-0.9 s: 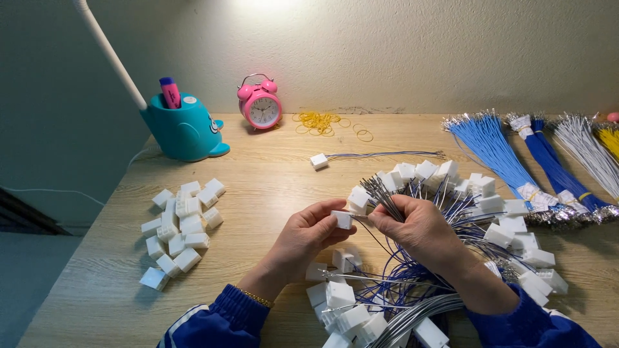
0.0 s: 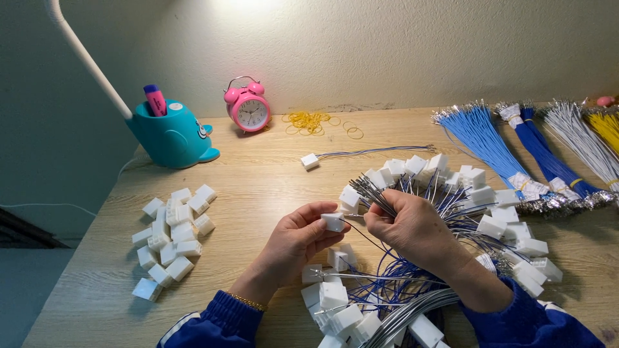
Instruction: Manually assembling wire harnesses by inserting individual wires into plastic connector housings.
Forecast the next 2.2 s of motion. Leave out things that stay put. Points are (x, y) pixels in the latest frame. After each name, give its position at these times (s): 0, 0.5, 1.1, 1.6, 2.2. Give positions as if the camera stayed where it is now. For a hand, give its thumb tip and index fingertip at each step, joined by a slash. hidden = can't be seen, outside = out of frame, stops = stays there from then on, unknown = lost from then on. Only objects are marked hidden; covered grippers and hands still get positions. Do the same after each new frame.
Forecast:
bundle of gray wires with metal terminals: (377, 198) (374, 200) (367, 206) (365, 205) (365, 212)
left hand: (327, 222)/(336, 206) (327, 223)/(336, 207) (329, 223)/(337, 206) (333, 223)/(342, 206) (339, 211)/(345, 193)
right hand: (369, 218)/(369, 222) (367, 221)/(366, 224) (360, 224)/(363, 229) (358, 219)/(362, 225) (355, 222)/(355, 233)

